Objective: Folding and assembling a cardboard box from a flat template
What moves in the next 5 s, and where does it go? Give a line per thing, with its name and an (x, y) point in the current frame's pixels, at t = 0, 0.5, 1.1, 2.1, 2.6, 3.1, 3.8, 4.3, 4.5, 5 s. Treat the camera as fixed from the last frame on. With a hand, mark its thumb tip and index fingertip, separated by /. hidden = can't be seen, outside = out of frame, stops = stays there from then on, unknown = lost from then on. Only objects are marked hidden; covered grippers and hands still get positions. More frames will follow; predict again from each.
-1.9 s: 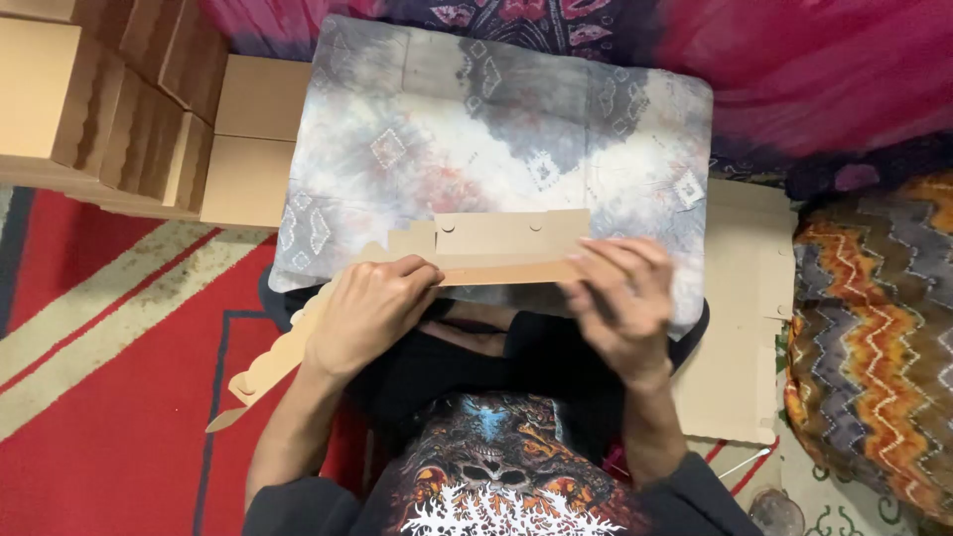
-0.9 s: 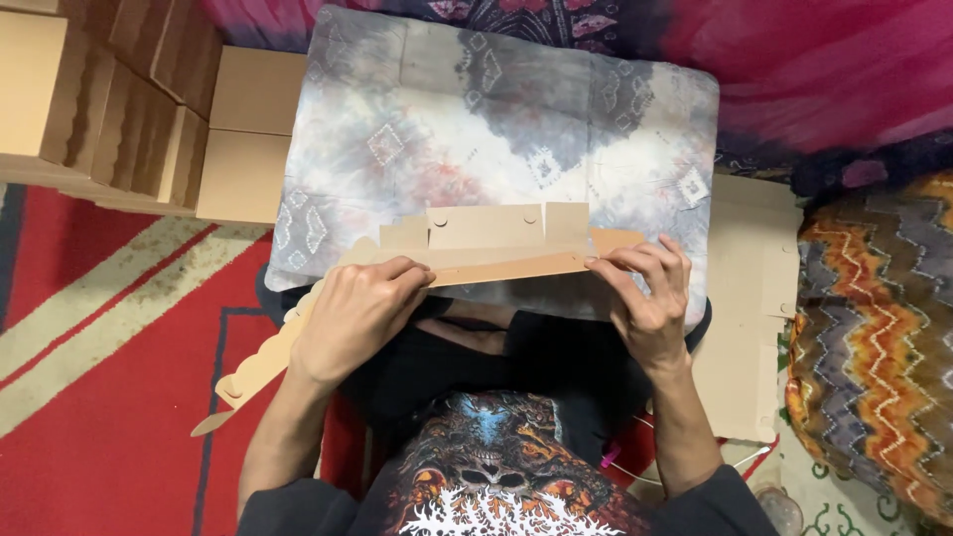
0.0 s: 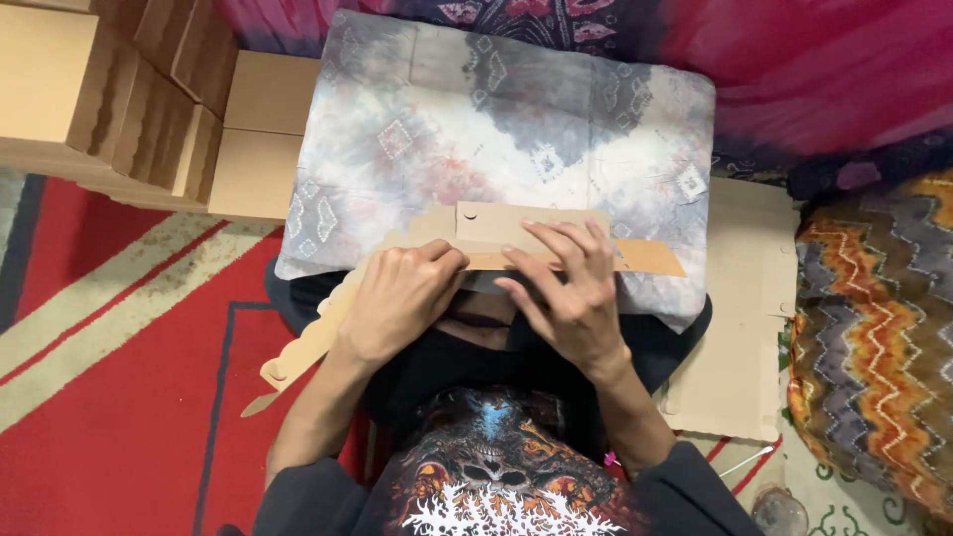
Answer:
flat brown cardboard box template: (471, 243) (463, 233) (450, 242) (443, 245) (456, 251) (453, 241) (441, 245) (466, 253) (472, 248) (455, 247)
left hand: (459, 272)/(450, 277) (446, 268)/(445, 273) (430, 275)/(426, 281) (426, 280)/(416, 286) (450, 281)/(437, 286) (431, 275)/(424, 280) (419, 282)/(413, 290) (446, 286)/(435, 291) (456, 282)/(447, 285) (431, 280)/(426, 284)
right hand: (501, 276)/(505, 248) (532, 260)/(527, 260) (604, 239)/(585, 239) (640, 242)/(642, 240) (485, 278)/(484, 272) (587, 253)/(585, 248) (626, 244)/(619, 241) (522, 281)/(526, 259) (478, 275)/(476, 274) (568, 261)/(566, 258)

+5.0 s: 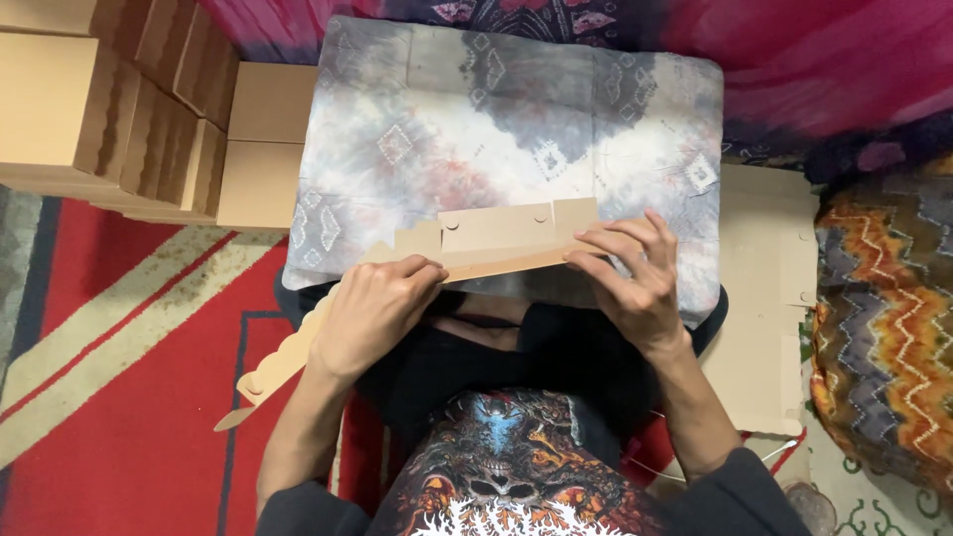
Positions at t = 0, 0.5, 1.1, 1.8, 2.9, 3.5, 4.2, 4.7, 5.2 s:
flat brown cardboard box template: (459, 250) (456, 255) (450, 258) (476, 262) (446, 257) (473, 260) (457, 260) (439, 259) (433, 260)
left hand: (436, 285)/(431, 289) (434, 286)/(430, 293) (425, 289)/(420, 297) (456, 289)/(451, 294) (419, 287)/(415, 295) (456, 292)/(447, 297) (438, 290)/(431, 295) (419, 293)/(415, 299) (421, 288)/(399, 299)
right hand: (575, 260)/(572, 257) (607, 259)/(596, 254) (672, 241)/(665, 238) (519, 285)/(519, 280) (641, 252)/(629, 247) (506, 294)/(508, 277) (594, 263)/(585, 260) (621, 255)/(604, 253) (696, 228)/(699, 228)

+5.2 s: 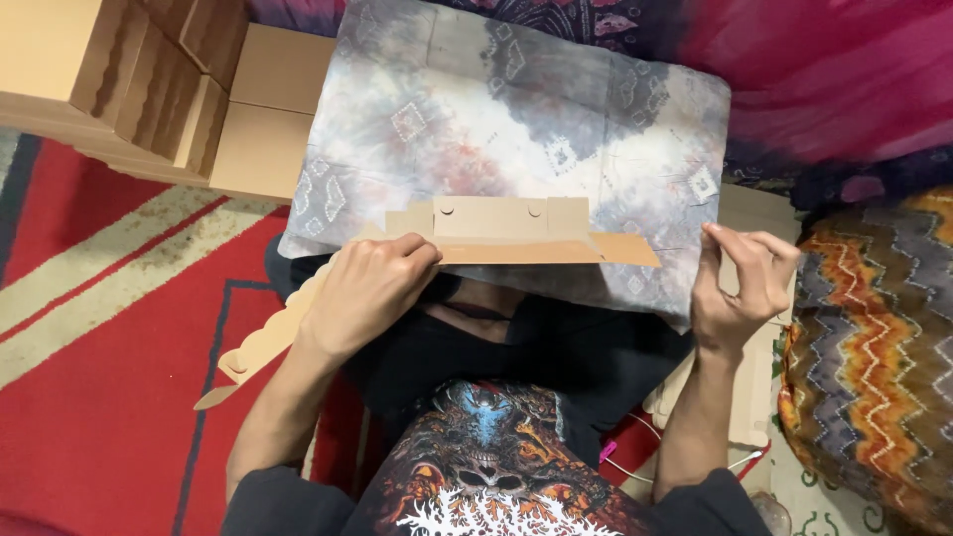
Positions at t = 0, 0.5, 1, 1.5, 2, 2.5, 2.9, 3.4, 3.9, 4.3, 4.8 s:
flat brown cardboard box template: (450, 235) (490, 243) (475, 240) (473, 235) (445, 233) (482, 234) (465, 233) (459, 234) (450, 242) (484, 244) (475, 241)
left hand: (435, 262)/(411, 272) (475, 273)/(464, 279) (449, 270)/(442, 279) (446, 266)/(457, 263) (414, 270)/(426, 255) (466, 272)/(464, 276) (438, 267)/(442, 272) (433, 268)/(437, 272) (428, 280)/(417, 285) (465, 272)/(467, 274) (447, 272)/(449, 277)
right hand: (709, 227)/(713, 227) (504, 273)/(503, 269) (627, 254)/(614, 250) (622, 251)/(611, 252) (703, 241)/(720, 238) (494, 265)/(494, 262) (583, 263)/(580, 256) (610, 254)/(600, 254) (706, 237)/(707, 235) (499, 267)/(497, 261) (600, 257)/(592, 251)

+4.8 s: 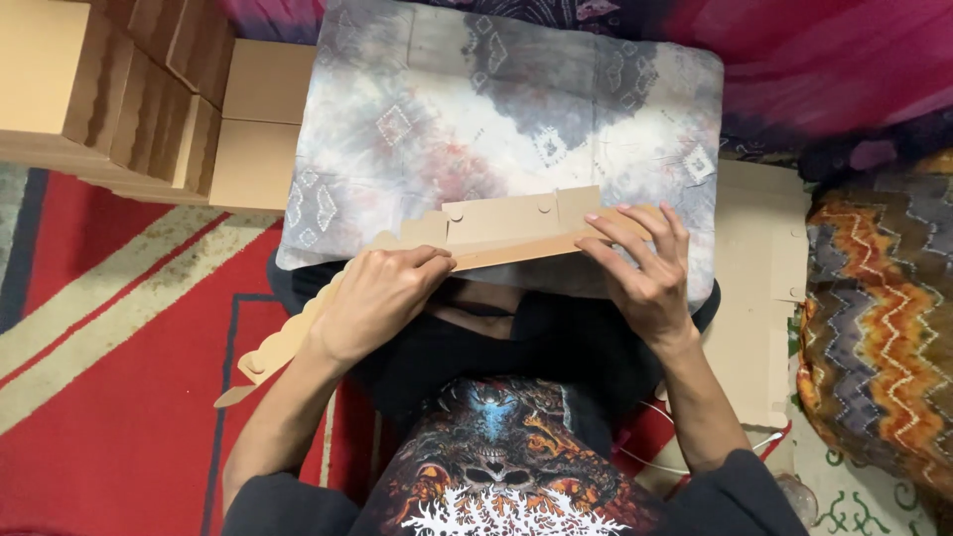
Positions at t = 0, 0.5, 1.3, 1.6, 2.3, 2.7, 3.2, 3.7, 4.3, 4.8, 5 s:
left hand: (435, 273)/(439, 278) (425, 274)/(428, 277) (433, 272)/(430, 277) (460, 270)/(460, 271) (425, 266)/(427, 273) (424, 269)/(426, 276) (429, 269)/(428, 273) (461, 272)/(463, 277) (431, 268)/(431, 275) stops
right hand: (589, 246)/(580, 241) (614, 238)/(600, 238) (615, 265)/(627, 244) (481, 264)/(477, 258) (606, 232)/(594, 229) (622, 237)/(606, 237) (678, 236)/(676, 230) (494, 268)/(488, 263) (607, 238)/(598, 234) (626, 237)/(615, 235) (653, 234)/(645, 231)

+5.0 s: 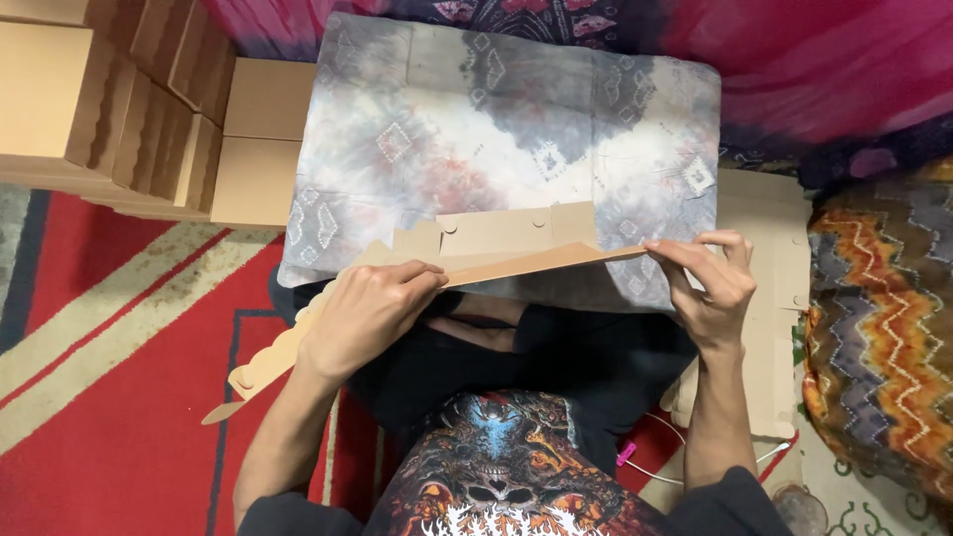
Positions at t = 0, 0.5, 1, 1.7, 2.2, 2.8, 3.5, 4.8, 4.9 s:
left hand: (433, 290)/(431, 296) (455, 292)/(452, 295) (442, 289)/(445, 293) (432, 288)/(432, 295) (419, 286)/(421, 276) (449, 287)/(449, 290) (429, 286)/(434, 288) (440, 291)/(442, 293) (435, 288)/(435, 296)
right hand: (656, 250)/(649, 247) (520, 294)/(522, 274) (542, 276)/(537, 271) (623, 256)/(604, 259) (680, 247)/(688, 244) (490, 286)/(488, 279) (614, 256)/(601, 256) (520, 279)/(515, 277) (548, 273)/(544, 270)

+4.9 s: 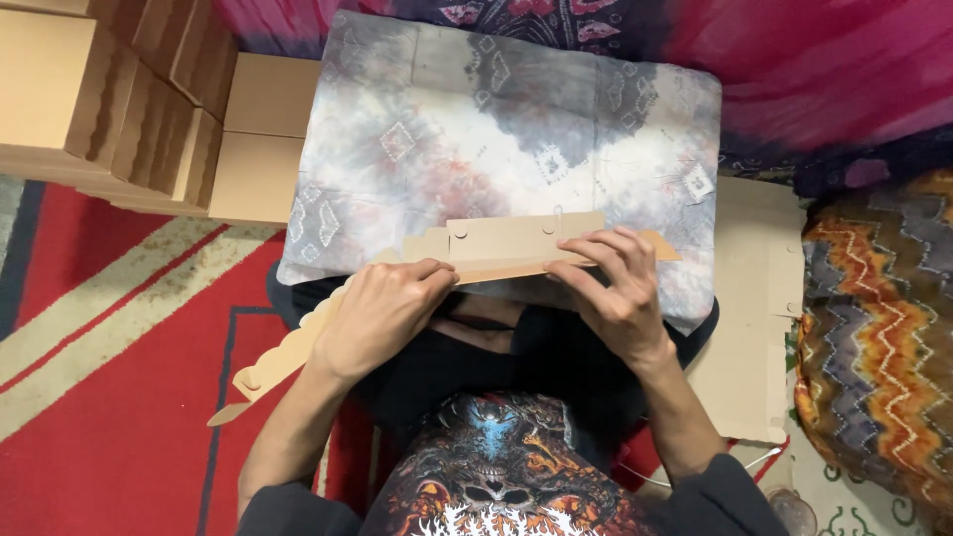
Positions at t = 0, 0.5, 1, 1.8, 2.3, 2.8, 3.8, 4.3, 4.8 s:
flat brown cardboard box template: (465, 255) (462, 252) (449, 249) (464, 251) (464, 253) (458, 253) (458, 245) (453, 244) (447, 242)
left hand: (443, 285)/(442, 293) (435, 283)/(435, 291) (413, 288)/(424, 270) (441, 282)/(441, 288) (442, 284)/(432, 292) (428, 282)/(426, 289) (434, 282)/(435, 283) (421, 279)/(419, 284) (422, 275)/(424, 266)
right hand: (556, 272)/(552, 269) (621, 257)/(606, 256) (704, 243)/(703, 238) (554, 265)/(549, 262) (612, 257)/(605, 255) (665, 250)/(660, 246) (555, 258)/(553, 255) (611, 251)/(597, 249) (713, 234)/(712, 236)

